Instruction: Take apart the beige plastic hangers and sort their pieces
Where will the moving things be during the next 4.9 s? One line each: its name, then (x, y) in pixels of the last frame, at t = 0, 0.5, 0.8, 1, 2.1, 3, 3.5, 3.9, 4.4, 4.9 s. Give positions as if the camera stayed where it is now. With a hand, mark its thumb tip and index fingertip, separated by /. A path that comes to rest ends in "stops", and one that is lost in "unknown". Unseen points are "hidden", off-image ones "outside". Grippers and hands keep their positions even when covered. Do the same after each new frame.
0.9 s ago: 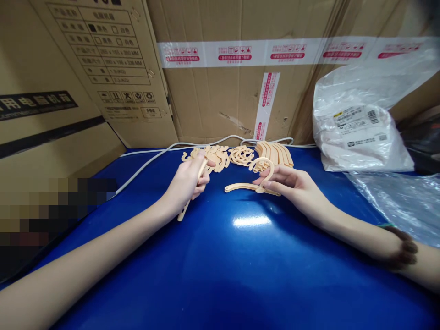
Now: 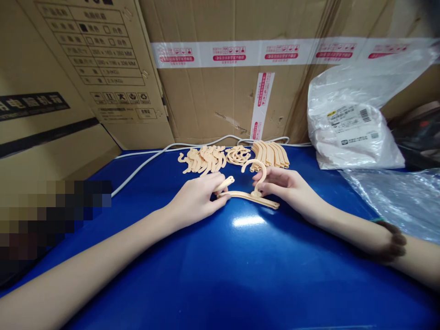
curved beige hanger arm: (220, 187) (227, 195) (222, 184) (221, 188) (230, 193) (219, 191) stops
curved beige hanger arm: (252, 197) (255, 208) stops
left hand: (230, 195)/(223, 198) (236, 199)/(221, 208) (229, 185)/(226, 190) (230, 188)/(230, 188) (236, 197)/(240, 197) (236, 201)/(242, 194) stops
right hand: (256, 187)/(255, 183) (256, 185)/(255, 177) (254, 188)/(260, 182) (255, 188)/(266, 181) (258, 181)/(254, 158) (257, 185)/(253, 166) (256, 186)/(251, 164) stops

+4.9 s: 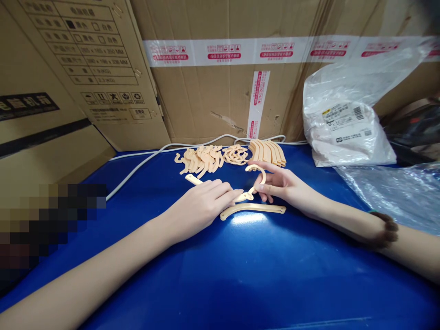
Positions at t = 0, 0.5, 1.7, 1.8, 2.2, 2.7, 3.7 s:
beige plastic hanger hook: (263, 174) (263, 175) (264, 173) (263, 171) (230, 163) (223, 164) (234, 169)
curved beige hanger arm: (216, 190) (217, 191) (213, 188) (211, 190) (220, 194) (201, 211) (203, 215)
curved beige hanger arm: (252, 207) (252, 207) (252, 207) (252, 207) (244, 206) (247, 193) (247, 198)
left hand: (231, 201)/(241, 194) (232, 202)/(242, 195) (232, 198)/(237, 190) (230, 198)/(236, 191) (233, 197)/(229, 189) (233, 184)/(227, 190) (234, 187)/(241, 188)
right hand: (255, 189)/(246, 164) (255, 190)/(246, 165) (252, 188)/(248, 163) (252, 187)/(249, 161) (246, 210)/(237, 195) (252, 194)/(248, 199) (248, 203)/(241, 202)

